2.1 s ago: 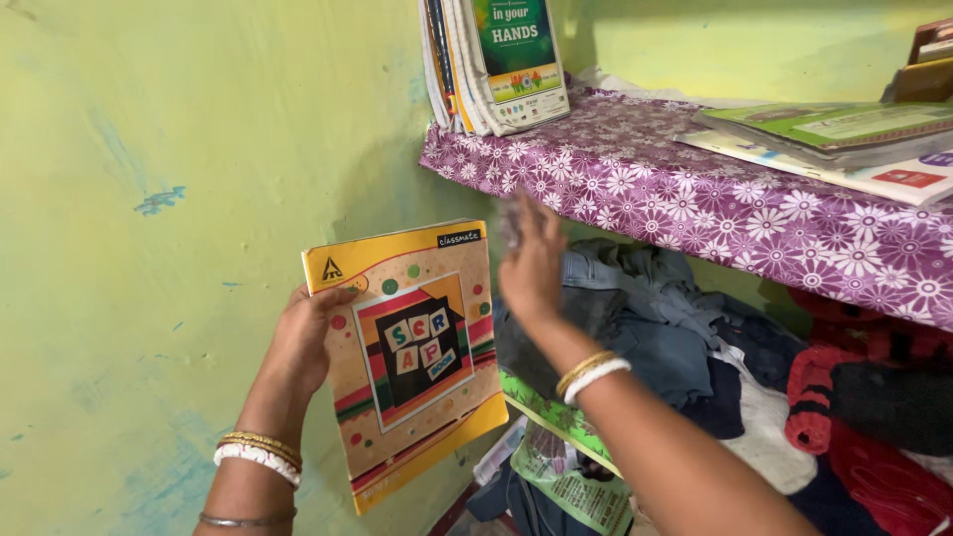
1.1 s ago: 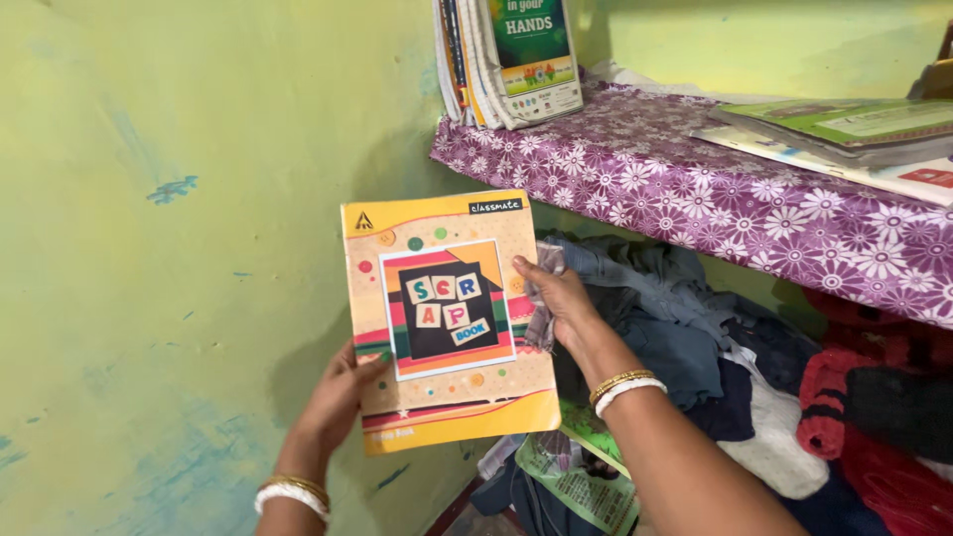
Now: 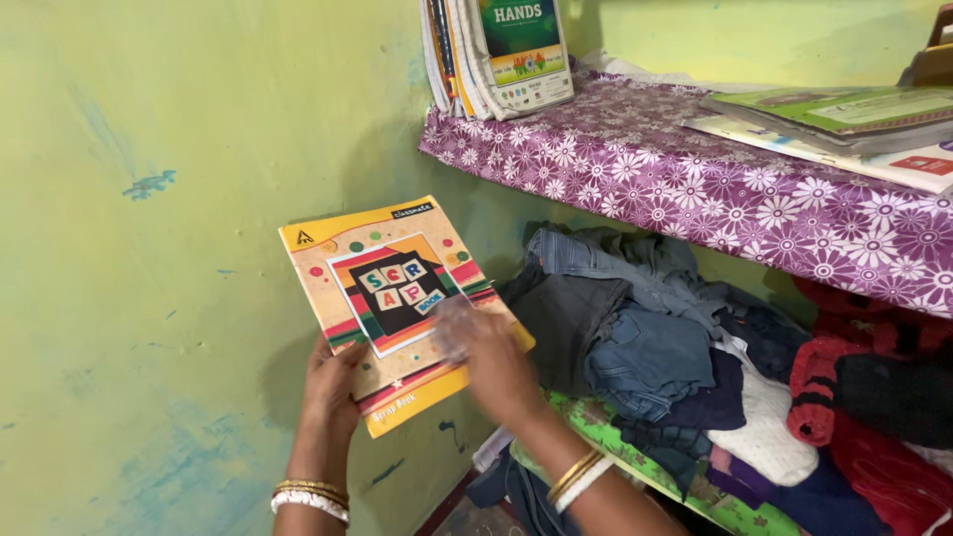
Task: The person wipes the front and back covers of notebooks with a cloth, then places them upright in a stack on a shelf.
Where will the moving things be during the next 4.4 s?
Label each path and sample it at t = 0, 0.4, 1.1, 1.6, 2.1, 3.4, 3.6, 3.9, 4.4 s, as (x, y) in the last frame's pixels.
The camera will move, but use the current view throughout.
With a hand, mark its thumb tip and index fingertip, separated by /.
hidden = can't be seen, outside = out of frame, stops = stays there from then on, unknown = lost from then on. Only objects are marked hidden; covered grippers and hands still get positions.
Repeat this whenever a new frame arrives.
yellow Classmate scrapbook: (402, 305) (389, 279) (407, 301) (394, 304) (414, 364) (384, 344) (396, 318) (349, 307) (418, 330)
purple checked cloth: (451, 325) (367, 371) (456, 266) (493, 296) (457, 299) (519, 248) (366, 322) (492, 321) (442, 275)
left hand: (363, 343)/(356, 317) (343, 317)/(344, 299) (357, 334)/(355, 306) (324, 331)/(281, 304) (359, 327)/(358, 311) (297, 361)/(288, 346) (315, 342)/(302, 327) (278, 336)/(265, 320) (339, 323)/(331, 307)
right hand: (467, 343)/(440, 322) (404, 405)/(364, 372) (467, 298)/(447, 265) (467, 271)/(475, 255) (455, 313)/(447, 283) (517, 258)/(521, 221) (374, 362)/(351, 319) (504, 335)/(487, 297) (472, 306)/(433, 260)

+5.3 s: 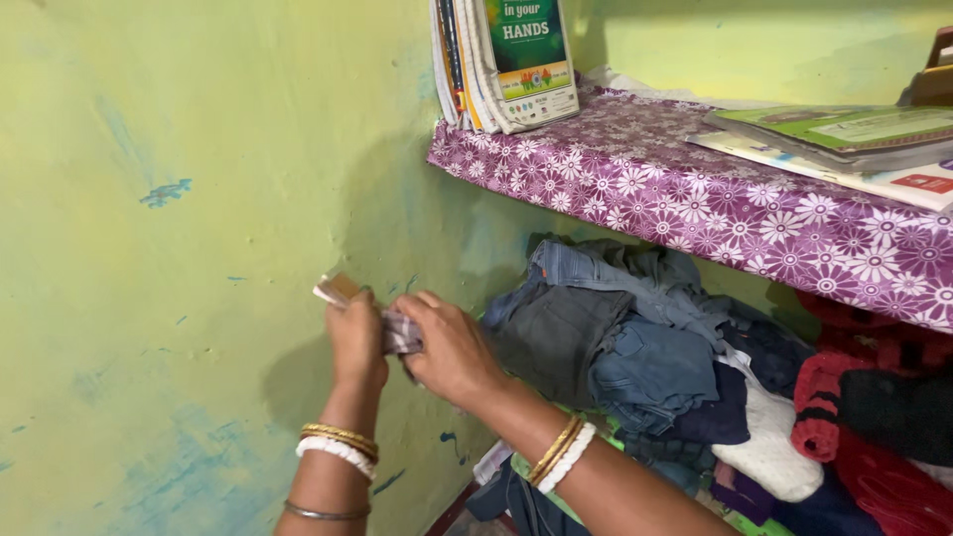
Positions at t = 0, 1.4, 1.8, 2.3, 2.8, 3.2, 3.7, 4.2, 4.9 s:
yellow Classmate scrapbook: (345, 295) (401, 345) (428, 316) (397, 279) (366, 257) (402, 287) (413, 290) (408, 316) (435, 358)
purple checked cloth: (399, 332) (515, 314) (525, 296) (431, 288) (430, 309) (517, 292) (435, 281) (375, 366) (424, 231)
left hand: (368, 289)/(365, 283) (311, 289)/(334, 280) (368, 360)/(366, 319) (353, 325)/(346, 290) (336, 301)/(318, 269) (338, 322)/(334, 290) (388, 269)/(391, 270) (360, 306)/(358, 281) (368, 315)/(380, 289)
right hand: (419, 350)/(404, 319) (484, 283)/(485, 279) (506, 260)/(512, 256) (430, 316)/(410, 289) (448, 341)/(415, 313) (479, 265)/(474, 270) (430, 303)/(425, 271) (397, 384)/(378, 337) (425, 259)/(406, 226)

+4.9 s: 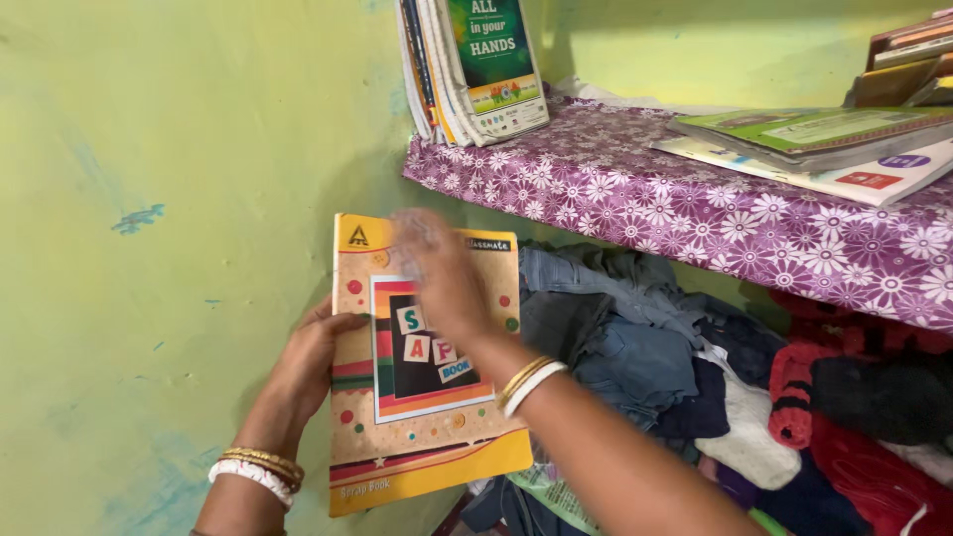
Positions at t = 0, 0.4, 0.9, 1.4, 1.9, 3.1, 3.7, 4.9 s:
yellow Classmate scrapbook: (426, 362) (393, 342) (403, 341) (370, 334) (391, 337) (378, 269) (507, 114) (489, 87)
purple checked cloth: (410, 238) (500, 329) (483, 306) (534, 319) (479, 311) (447, 189) (636, 100) (741, 155)
left hand: (358, 322)/(370, 297) (315, 300)/(325, 281) (373, 375)/(364, 354) (356, 370)/(336, 350) (367, 377)/(356, 358) (349, 317)/(339, 293) (511, 153)/(492, 131) (485, 113)/(444, 74)
right hand: (412, 265)/(392, 234) (471, 301)/(479, 308) (475, 321)/(477, 283) (523, 331)/(515, 304) (481, 318)/(464, 294) (470, 235)/(446, 185) (656, 140)/(624, 103) (502, 120)/(533, 95)

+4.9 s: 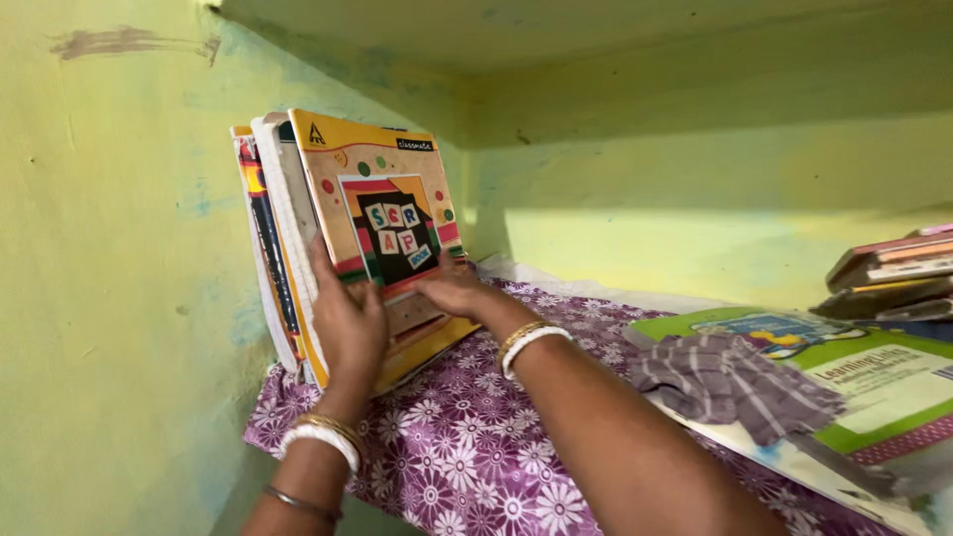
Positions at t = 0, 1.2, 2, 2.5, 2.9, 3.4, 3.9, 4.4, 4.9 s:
yellow Classmate scrapbook: (387, 246) (379, 247) (360, 249) (378, 254) stops
purple checked cloth: (733, 381) (733, 381) (733, 381) (733, 381) (688, 345) (750, 368) (709, 367) (675, 366) (669, 364)
green Earth Links textbook: (841, 372) (841, 372) (841, 372) (841, 372) (841, 372) (841, 372) (835, 368) (796, 360) (795, 357)
left hand: (373, 288)/(312, 239) (426, 341)/(431, 280) (424, 344)/(441, 294) (519, 341)/(508, 292) (658, 379)/(642, 349) (632, 335)/(637, 323) (636, 328)/(623, 324) (616, 331)/(601, 326) (614, 335)/(606, 329)
right hand: (404, 287)/(447, 251) (443, 293)/(471, 264) (451, 302)/(479, 263) (550, 316)/(559, 301) (701, 325)/(697, 314) (685, 359)/(674, 314) (666, 386)/(678, 339) (661, 354)/(661, 336) (641, 342)/(639, 334)

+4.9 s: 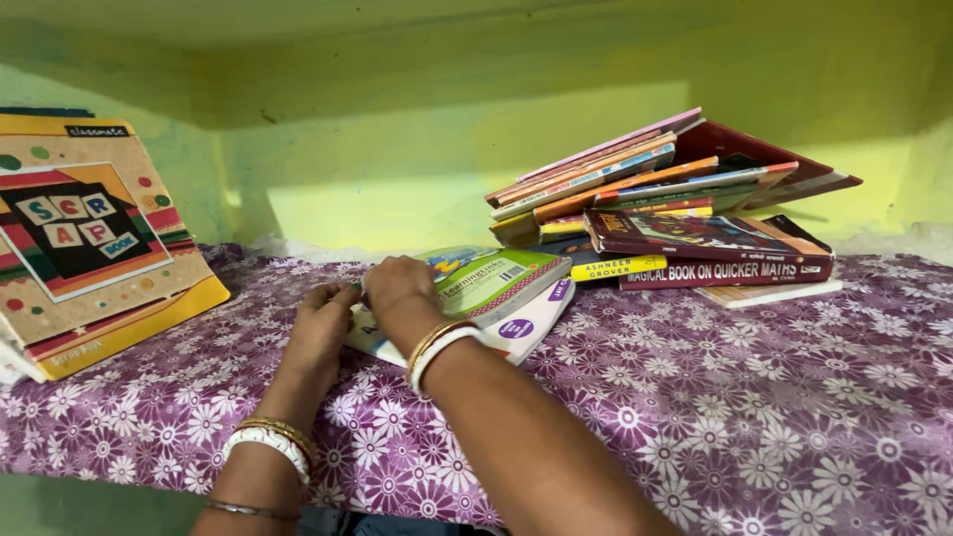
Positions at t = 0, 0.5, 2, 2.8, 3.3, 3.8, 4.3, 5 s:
purple checked cloth: (361, 302) (342, 300) (459, 182) (463, 221) (320, 336) (47, 481) outside outside
green Earth Links textbook: (465, 283) (442, 292) (394, 207) (327, 282) (61, 443) outside outside outside
left hand: (354, 289)/(356, 286) (315, 277)/(342, 286) (290, 278)/(313, 288) (265, 314)/(274, 305) outside/(28, 383) outside outside outside
right hand: (383, 293)/(386, 287) (362, 308)/(348, 292) (406, 186)/(409, 165) (413, 238)/(402, 247) (288, 375)/(287, 356) (133, 409)/(142, 365) outside outside

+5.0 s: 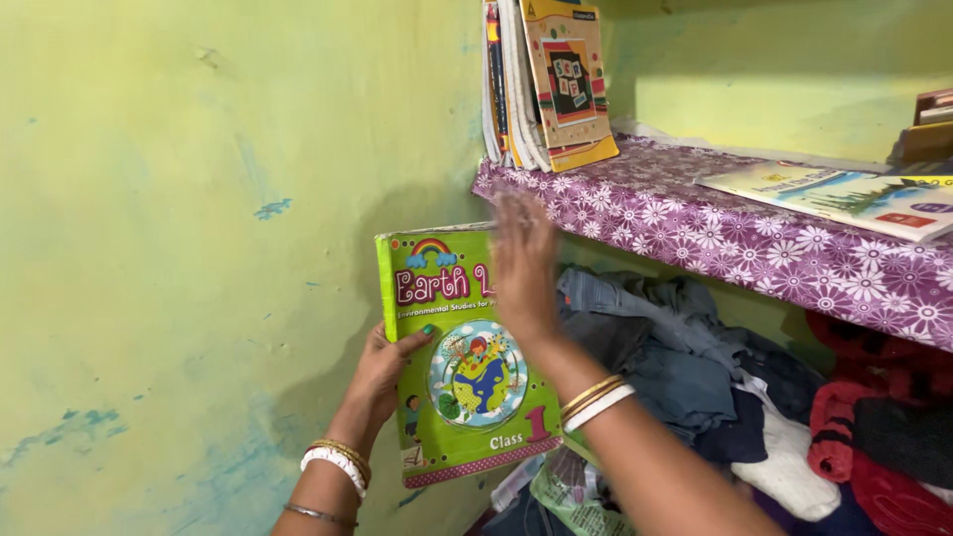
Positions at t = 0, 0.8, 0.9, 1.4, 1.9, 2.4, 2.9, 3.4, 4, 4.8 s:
purple checked cloth: (509, 216) (490, 223) (549, 238) (506, 247) (514, 263) (490, 297) (462, 300) (413, 257) (378, 309) (539, 303)
green Earth Links textbook: (469, 354) (420, 344) (412, 348) (422, 345) (409, 345) (398, 350) (432, 356) (452, 355) (443, 340) (371, 346)
left hand: (427, 334)/(431, 318) (382, 339)/(388, 318) (371, 340)/(374, 318) (375, 335)/(376, 317) (366, 332)/(367, 314) (332, 335)/(296, 307) (374, 345)/(362, 315) (380, 364)/(374, 335) (374, 374)/(365, 351) (325, 387)/(312, 370)
right hand: (498, 243)/(504, 195) (495, 251)/(481, 219) (541, 244)/(542, 220) (500, 256)/(497, 220) (504, 259)/(512, 243) (454, 301)/(448, 294) (438, 326)/(446, 301) (430, 288)/(411, 236) (418, 329)/(387, 295) (537, 316)/(531, 293)

